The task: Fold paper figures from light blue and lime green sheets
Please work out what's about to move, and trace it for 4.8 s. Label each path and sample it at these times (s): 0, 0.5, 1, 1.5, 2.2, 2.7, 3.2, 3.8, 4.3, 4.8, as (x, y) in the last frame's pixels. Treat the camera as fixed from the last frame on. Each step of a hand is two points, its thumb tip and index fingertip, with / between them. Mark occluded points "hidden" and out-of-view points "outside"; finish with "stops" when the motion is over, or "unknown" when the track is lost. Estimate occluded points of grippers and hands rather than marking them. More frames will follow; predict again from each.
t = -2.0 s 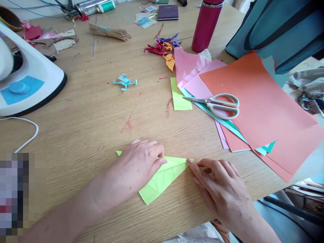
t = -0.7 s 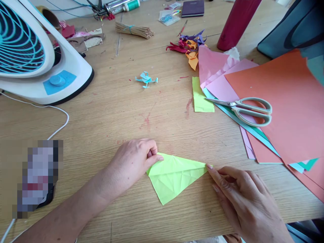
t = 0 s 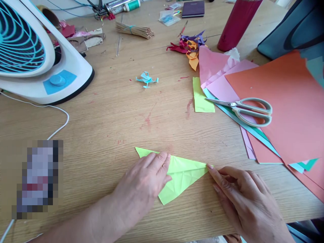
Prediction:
lime green folded paper triangle: (171, 173) (172, 172) (173, 172) (171, 172) (169, 170) (167, 170) stops
left hand: (167, 173)/(171, 158) (178, 194)/(180, 165) (181, 193)/(180, 163) (180, 192)/(180, 164) (183, 197)/(184, 164) (184, 197)/(183, 162) (184, 197)/(182, 164) (185, 198)/(186, 164) (184, 197)/(186, 165) (184, 198)/(183, 163)
right hand: (220, 186)/(210, 165) (220, 188)/(210, 167) (220, 188)/(211, 167) (220, 186)/(210, 166) (223, 189)/(210, 167) (219, 190)/(206, 169) (212, 185)/(202, 164) stops

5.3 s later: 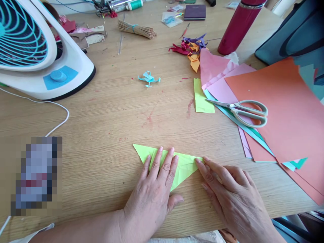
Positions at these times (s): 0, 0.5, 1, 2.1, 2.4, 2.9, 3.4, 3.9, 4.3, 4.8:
lime green folded paper triangle: (168, 167) (168, 167) (169, 167) (168, 166) (167, 165) (167, 165) (171, 166) (173, 160) (175, 160) (176, 159)
left hand: (182, 195)/(177, 158) (183, 196)/(185, 161) (184, 194)/(183, 161) (183, 196)/(183, 161) (183, 196)/(186, 162) (183, 195)/(185, 163) (178, 192)/(191, 174) (171, 187)/(187, 179) (167, 184)/(187, 179) (167, 183)/(186, 178)
right hand: (208, 180)/(199, 161) (207, 179)/(198, 161) (204, 180)/(196, 161) (205, 179)/(195, 161) (208, 182)/(191, 165) (224, 179)/(204, 163) (217, 188)/(200, 175) (204, 180)/(191, 175) (197, 156)/(182, 148) (197, 159)/(181, 150)

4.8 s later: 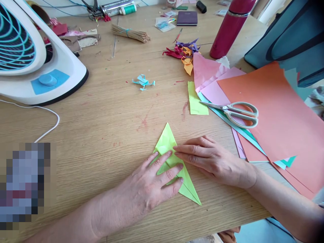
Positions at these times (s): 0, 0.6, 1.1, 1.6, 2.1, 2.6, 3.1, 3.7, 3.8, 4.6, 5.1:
lime green folded paper triangle: (172, 163) (172, 164) (172, 165) (173, 165) (172, 164) (169, 164) (169, 165) (169, 164) (169, 163) (166, 162) (165, 184)
left hand: (164, 188)/(183, 182) (163, 188)/(183, 183) (163, 187)/(184, 184) (179, 177)/(174, 137) (169, 164)/(167, 122) (160, 152)/(153, 115) (159, 144)/(152, 114) (166, 155)/(159, 117) (160, 147)/(152, 114) (165, 148)/(169, 127) (162, 166)/(165, 152)
right hand: (193, 162)/(177, 154) (190, 162)/(175, 154) (187, 187)/(174, 156) (187, 194)/(176, 153) (187, 194)/(175, 154) (188, 193)/(176, 153) (187, 193)/(176, 153) (187, 194)/(176, 152) (187, 193)/(177, 152) (190, 192)/(180, 149) (192, 183)/(182, 150)

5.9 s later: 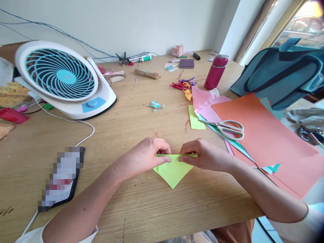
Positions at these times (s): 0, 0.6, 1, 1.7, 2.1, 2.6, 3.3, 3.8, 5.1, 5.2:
lime green folded paper triangle: (173, 168) (178, 156) (179, 160) (184, 156) (187, 152) (178, 166) (180, 164) (190, 181) (195, 175) (195, 173)
left hand: (171, 160)/(168, 163) (168, 152)/(164, 156) (179, 159)/(176, 161) (178, 160)/(176, 161) (175, 164)/(174, 165) (183, 160)/(178, 162) (180, 145)/(177, 144) (172, 162)/(169, 162) (161, 150)/(161, 154) (161, 147)/(162, 152)
right hand: (181, 160)/(185, 165) (192, 139)/(197, 142) (186, 146)/(190, 150) (185, 143)/(186, 147) (192, 136)/(191, 138) (184, 151)/(185, 150) (181, 164)/(185, 166) (189, 178)/(193, 176) (193, 172)/(196, 172) (192, 170)/(195, 170)

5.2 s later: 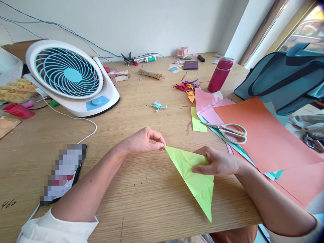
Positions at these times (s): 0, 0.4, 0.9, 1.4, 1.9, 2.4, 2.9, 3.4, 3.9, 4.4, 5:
lime green folded paper triangle: (195, 175) (189, 154) (186, 149) (191, 141) (191, 138) (184, 157) (184, 154) (186, 152) (181, 145) (181, 142) (176, 148)
left hand: (162, 147)/(163, 152) (178, 143)/(178, 144) (182, 159)/(184, 159) (178, 163)/(178, 161) (174, 147)/(176, 142) (177, 147)/(183, 147) (181, 146)/(179, 136) (182, 152)/(177, 153) (178, 143)/(172, 147) (175, 143)/(175, 140) (172, 140)/(170, 140)
right hand: (193, 172)/(195, 172) (190, 149)/(187, 147) (184, 150)/(182, 150) (194, 138)/(191, 134) (198, 133)/(193, 131) (190, 143)/(181, 135) (195, 143)/(183, 143) (189, 145)/(187, 148) (187, 146)/(185, 144) (189, 142)/(192, 144) (191, 139)/(185, 138)

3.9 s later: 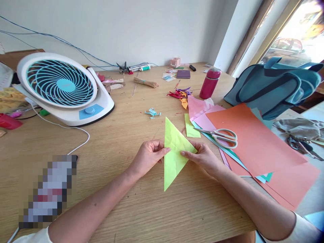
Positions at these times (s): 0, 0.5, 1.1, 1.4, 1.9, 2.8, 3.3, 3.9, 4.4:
lime green folded paper triangle: (175, 153) (175, 149) (171, 156) (171, 155) (172, 154) (176, 147) (178, 145) (172, 140) (176, 146)
left hand: (172, 150)/(167, 155) (169, 150)/(169, 148) (166, 148)/(164, 148) (163, 147)/(164, 146) (170, 146)/(165, 141) (169, 141)/(163, 144) (179, 153)/(175, 156) (175, 150)/(169, 156) (180, 156)/(174, 162)
right hand: (181, 153)/(179, 151) (182, 149)/(186, 151) (185, 146)/(179, 145) (185, 144)/(178, 143) (185, 144)/(178, 142) (176, 164)/(182, 172) (176, 159)/(185, 171) (177, 164)/(179, 163) (182, 146)/(185, 157)

